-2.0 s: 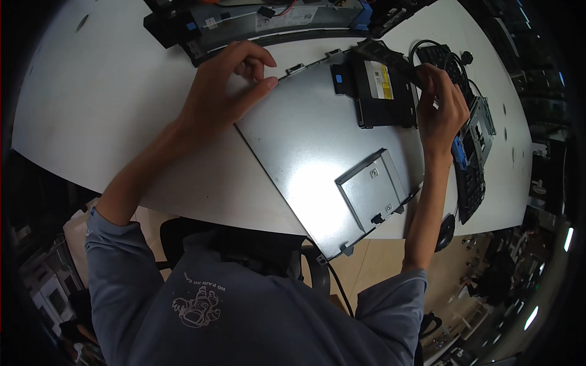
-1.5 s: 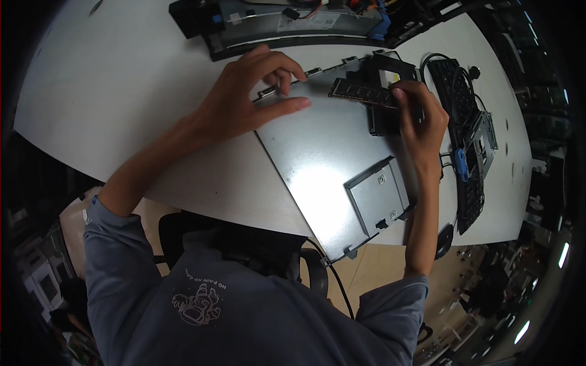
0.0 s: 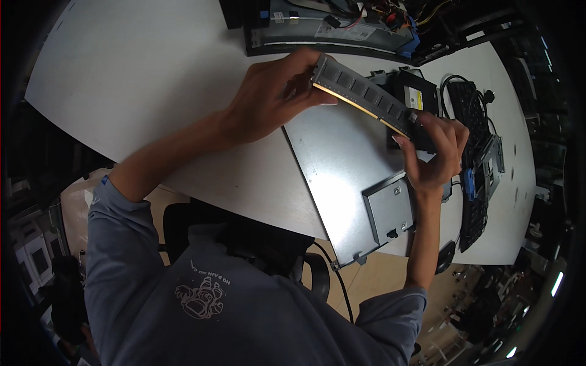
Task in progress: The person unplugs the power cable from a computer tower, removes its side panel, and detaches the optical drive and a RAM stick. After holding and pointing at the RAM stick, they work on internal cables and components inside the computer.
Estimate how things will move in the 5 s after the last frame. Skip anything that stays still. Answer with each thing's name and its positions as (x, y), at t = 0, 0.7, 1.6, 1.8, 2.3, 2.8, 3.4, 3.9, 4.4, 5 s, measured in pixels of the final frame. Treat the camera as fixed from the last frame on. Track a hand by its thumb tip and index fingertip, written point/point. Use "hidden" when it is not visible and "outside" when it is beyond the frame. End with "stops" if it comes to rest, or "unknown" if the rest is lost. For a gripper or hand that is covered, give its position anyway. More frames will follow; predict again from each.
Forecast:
black RAM stick with gold contacts: (368, 96) (360, 94) (368, 99) (366, 98) (350, 106) (354, 101) (356, 105) (358, 114) (353, 100) (362, 100)
left hand: (324, 93)/(329, 67) (328, 88)/(341, 49) (329, 98)/(326, 68) (330, 101)/(327, 69) (331, 111)/(330, 80) (329, 116)/(333, 80) (329, 108)/(337, 81) (330, 116)/(341, 82) (329, 100)/(329, 68) (329, 90)/(315, 54)
right hand: (389, 134)/(424, 115) (373, 144)/(388, 116) (383, 138)/(399, 119) (385, 134)/(390, 111) (379, 131)/(384, 103) (376, 137)/(397, 122) (389, 133)/(372, 111) (388, 136)/(354, 113) (388, 135)/(369, 101) (381, 132)/(407, 105)

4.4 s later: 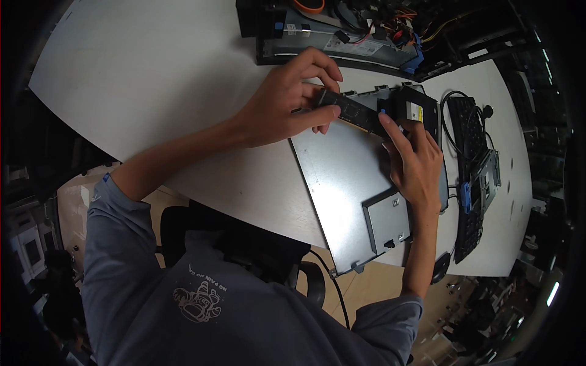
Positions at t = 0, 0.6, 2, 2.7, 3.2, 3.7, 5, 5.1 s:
black RAM stick with gold contacts: (358, 114) (366, 115) (362, 117) (365, 115) (358, 112) (349, 125) (348, 131) (347, 135)
left hand: (336, 114)/(337, 83) (336, 103)/(324, 68) (334, 131)/(349, 102) (336, 120)/(328, 115) (341, 108)/(335, 106) (339, 105)/(326, 107) (339, 116)/(332, 116) (339, 118)/(332, 118)
right hand: (389, 149)/(373, 116) (383, 145)/(409, 121) (397, 150)/(366, 124) (404, 129)/(417, 103) (375, 156)/(382, 135) (362, 180)/(367, 146) (366, 179)/(371, 148) (368, 176)/(371, 148)

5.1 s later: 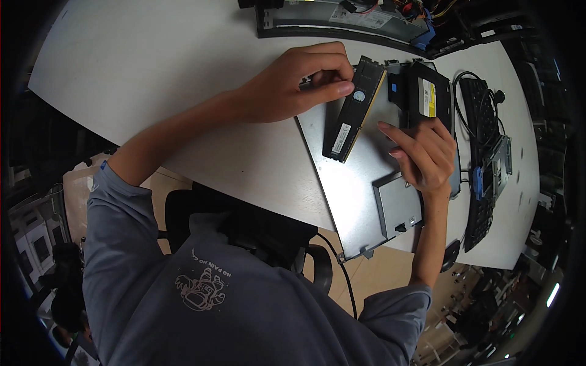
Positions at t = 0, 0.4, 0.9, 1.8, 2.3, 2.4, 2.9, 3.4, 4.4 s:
black RAM stick with gold contacts: (355, 109) (354, 121) (355, 121) (354, 121) (355, 122) (356, 123) stops
left hand: (346, 91)/(338, 91) (347, 104)/(339, 102) (347, 104)/(339, 102) (347, 103)/(339, 101) (347, 105)/(339, 103) (347, 106)/(339, 104) (347, 110)/(338, 108) stops
right hand: (378, 154)/(381, 123) (377, 138)/(372, 111) (379, 134)/(374, 108) (379, 131)/(377, 100) (379, 129)/(379, 96) (379, 130)/(380, 96) (378, 129)/(383, 90) (379, 132)/(379, 101) (378, 135)/(375, 113)

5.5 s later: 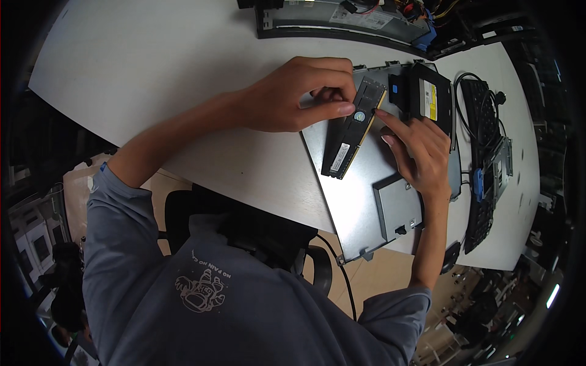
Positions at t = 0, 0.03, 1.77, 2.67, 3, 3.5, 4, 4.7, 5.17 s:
right hand: (380, 136)/(379, 111) (380, 136)/(379, 111) (385, 146)/(370, 133) (368, 165)/(362, 151) (369, 164)/(363, 150) (371, 157)/(367, 141) (374, 150)/(372, 127) (378, 144)/(376, 110) (379, 140)/(375, 107)

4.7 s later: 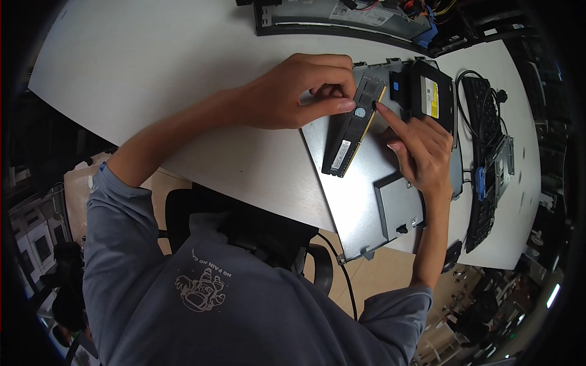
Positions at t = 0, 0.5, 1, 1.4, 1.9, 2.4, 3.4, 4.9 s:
black RAM stick with gold contacts: (355, 124) (355, 124) (356, 126) (356, 126) (356, 125) (356, 126) (356, 127) (358, 108)
right hand: (379, 142)/(376, 107) (380, 138)/(376, 105) (379, 137)/(375, 107) (379, 138)/(375, 109) (379, 138)/(376, 109) (379, 137)/(374, 108) (380, 141)/(364, 123) (388, 136)/(377, 116)

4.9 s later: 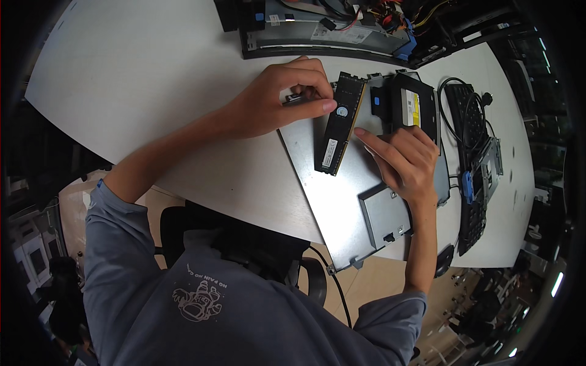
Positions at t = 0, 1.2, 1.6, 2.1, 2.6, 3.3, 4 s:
black RAM stick with gold contacts: (340, 124) (345, 151) (349, 150) (350, 151) (357, 144) (381, 143) (375, 135)
left hand: (328, 110)/(322, 110) (329, 135)/(339, 129) (327, 121)/(339, 113) (327, 118)/(337, 106) (326, 122)/(337, 108) (328, 199)/(342, 177) (327, 188)/(329, 166)
right hand: (371, 149)/(358, 131) (348, 173)/(339, 146) (351, 174)/(350, 130) (343, 200)/(351, 106) (344, 188)/(361, 107) (350, 195)/(393, 141) (356, 179)/(364, 139)

